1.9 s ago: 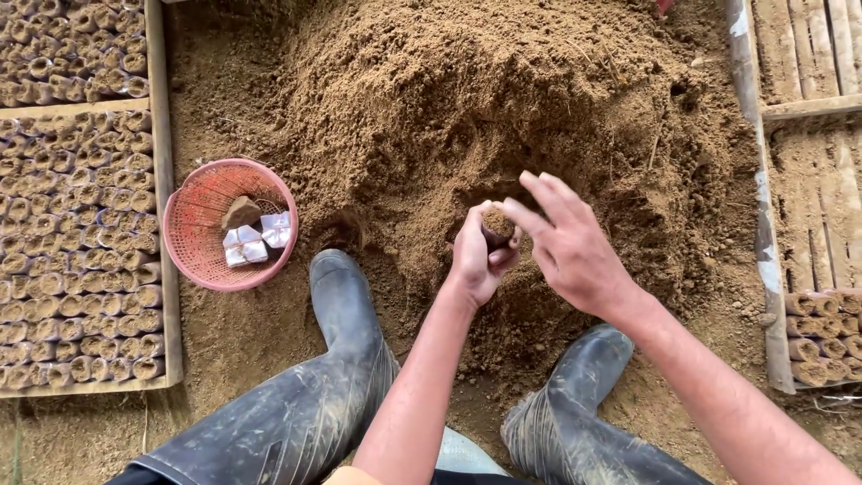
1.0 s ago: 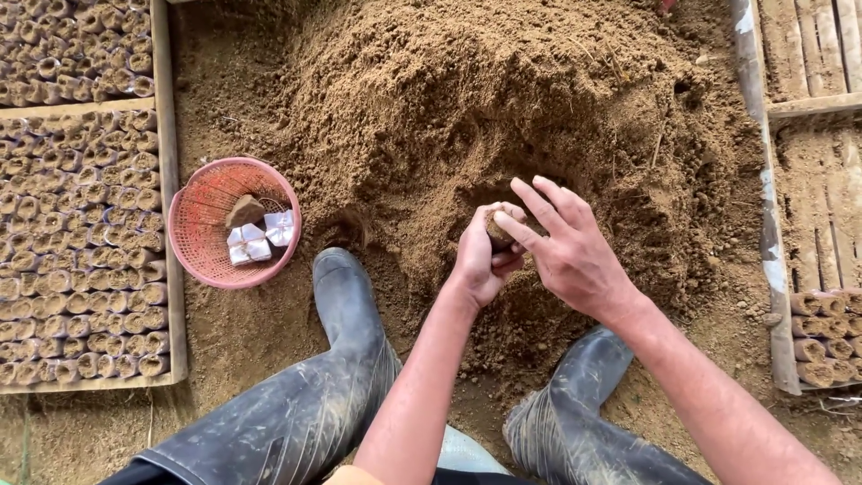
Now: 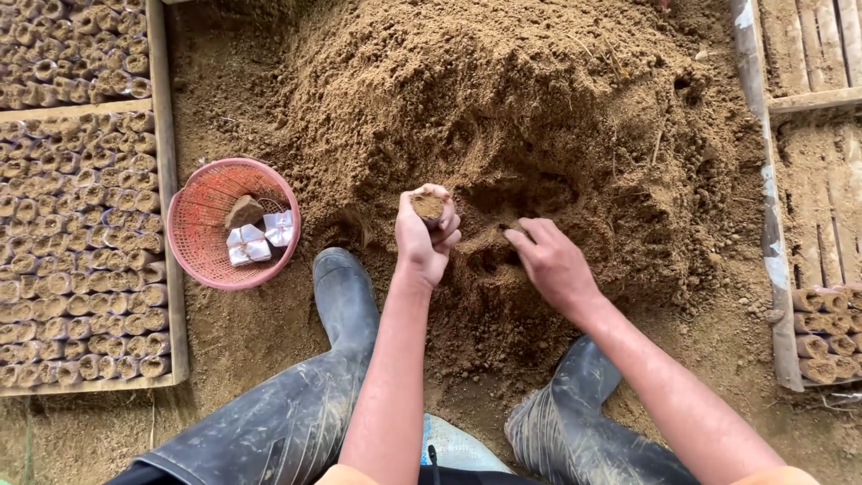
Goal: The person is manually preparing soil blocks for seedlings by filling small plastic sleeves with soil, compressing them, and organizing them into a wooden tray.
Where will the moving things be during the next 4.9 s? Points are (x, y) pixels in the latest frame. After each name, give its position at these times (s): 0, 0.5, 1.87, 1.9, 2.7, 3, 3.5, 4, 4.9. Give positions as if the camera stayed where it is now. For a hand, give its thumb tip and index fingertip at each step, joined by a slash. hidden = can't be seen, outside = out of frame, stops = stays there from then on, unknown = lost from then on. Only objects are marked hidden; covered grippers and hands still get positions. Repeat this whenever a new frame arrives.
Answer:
small soil-filled plastic sleeve: (428, 209) (447, 211) (488, 224) (489, 225) (489, 234) (488, 232) (490, 227) (492, 224) (482, 224)
left hand: (420, 188)/(444, 194) (433, 197)/(458, 199) (483, 206)/(504, 216) (483, 206)/(504, 215) (490, 206)/(499, 237) (494, 209)/(497, 233) (495, 203)/(496, 234) (491, 199)/(498, 220) (481, 199)/(490, 219)
right hand: (524, 242)/(508, 229) (565, 199)/(534, 193) (520, 238)/(483, 210) (521, 238)/(484, 208) (511, 241)/(495, 231) (501, 239)/(492, 222) (502, 237)/(500, 235) (513, 228)/(502, 228) (519, 234)/(476, 216)

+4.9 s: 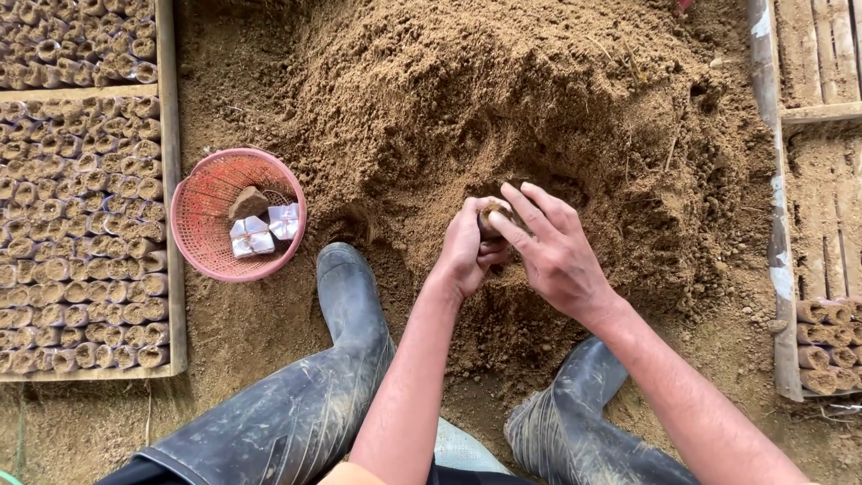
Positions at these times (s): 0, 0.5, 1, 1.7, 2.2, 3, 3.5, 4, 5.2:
small soil-filled plastic sleeve: (492, 221) (467, 214) (450, 211) (491, 220) (496, 220) (495, 223) (485, 217) (481, 218) (496, 220)
left hand: (492, 196)/(500, 216) (455, 187)/(482, 200) (440, 191)/(459, 209) (477, 194)/(498, 199) (484, 195)/(507, 205) (486, 198)/(507, 210) (471, 197)/(495, 210) (467, 198)/(490, 211) (488, 200)/(509, 211)
right hand: (529, 233)/(487, 213) (526, 223)/(502, 188) (529, 232)/(535, 202) (528, 216)/(510, 172) (512, 243)/(486, 205) (506, 244)/(482, 210) (523, 234)/(518, 193) (544, 216)/(540, 199) (519, 239)/(487, 200)

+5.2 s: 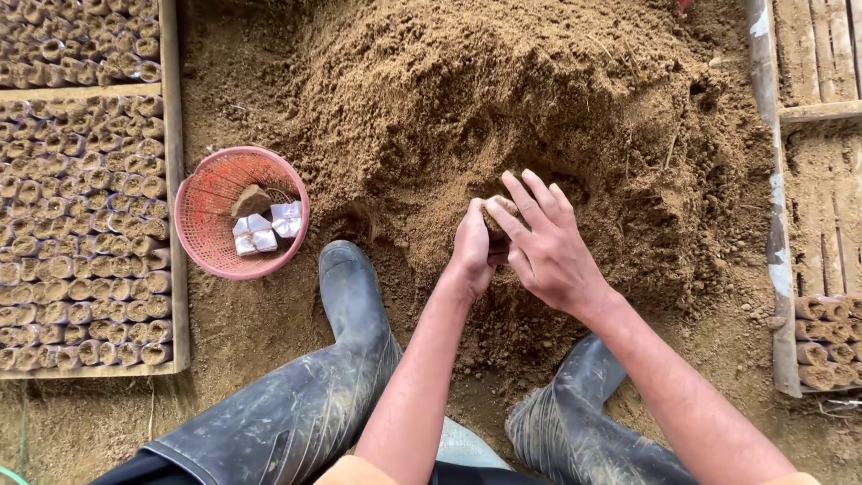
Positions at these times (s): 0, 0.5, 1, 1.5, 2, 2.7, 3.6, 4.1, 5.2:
left hand: (488, 198)/(510, 209) (485, 195)/(506, 207) (490, 195)/(506, 210) (490, 193)/(507, 210) (483, 196)/(505, 210) (469, 189)/(495, 214) (467, 192)/(494, 210) (475, 192)/(499, 204) (481, 192)/(502, 206)
right hand: (520, 237)/(488, 198) (522, 233)/(487, 201) (517, 237)/(486, 202) (515, 237)/(480, 209) (519, 234)/(482, 203) (530, 235)/(515, 231) (558, 203)/(541, 174) (519, 234)/(486, 193) (519, 230)/(482, 196)

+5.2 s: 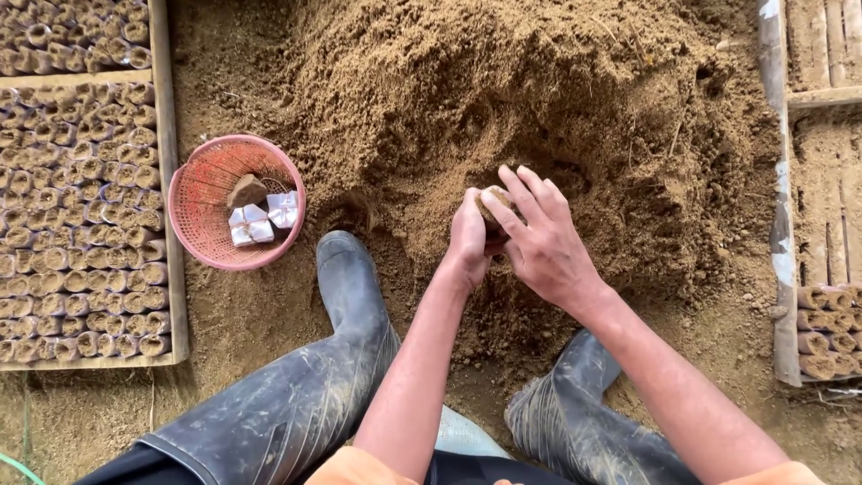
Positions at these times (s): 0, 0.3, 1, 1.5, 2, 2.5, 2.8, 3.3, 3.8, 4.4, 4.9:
left hand: (482, 184)/(503, 199) (481, 186)/(501, 198) (474, 182)/(498, 200) (485, 185)/(504, 199) (486, 187)/(500, 199) (478, 188)/(503, 202) (481, 186)/(499, 202) (477, 188)/(498, 201) (467, 181)/(494, 201) (467, 190)/(495, 206) (465, 189)/(496, 206)
right hand: (520, 223)/(482, 189) (510, 227)/(474, 196) (517, 221)/(488, 187) (511, 226)/(479, 195) (509, 226)/(476, 199) (506, 226)/(476, 197) (506, 226)/(476, 196) (507, 226)/(478, 194) (515, 211)/(523, 162) (531, 212)/(523, 201) (566, 193)/(544, 167)

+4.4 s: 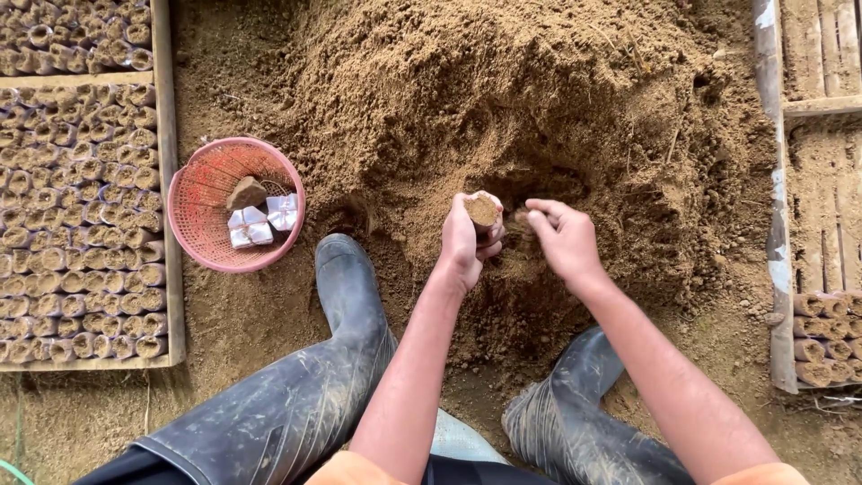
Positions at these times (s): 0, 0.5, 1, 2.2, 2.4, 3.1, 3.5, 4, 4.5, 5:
left hand: (466, 191)/(493, 208) (463, 191)/(494, 208) (475, 189)/(496, 202) (472, 195)/(494, 207) (456, 208)/(478, 219) (419, 236)/(442, 247) (465, 186)/(495, 199) (448, 183)/(489, 197) (452, 193)/(454, 178) (453, 183)/(475, 170)
right hand: (530, 214)/(522, 203) (564, 196)/(542, 169) (509, 229)/(484, 190) (511, 230)/(473, 199) (513, 228)/(476, 194) (524, 222)/(486, 186) (516, 221)/(480, 189) (520, 215)/(482, 180) (489, 230)/(481, 177) (491, 223)/(482, 202)

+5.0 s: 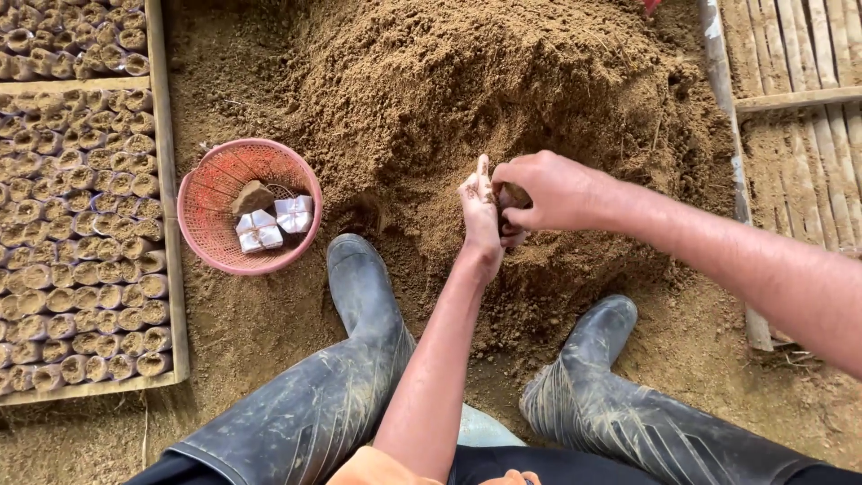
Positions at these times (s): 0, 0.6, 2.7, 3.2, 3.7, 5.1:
small soil-filled plastic sleeve: (513, 197) (720, 126) outside outside outside hidden
left hand: (475, 174)/(490, 164) (538, 173)/(542, 154) unknown
right hand: (513, 209)/(502, 191) (703, 156)/(692, 126) outside outside outside (533, 229)/(566, 154)

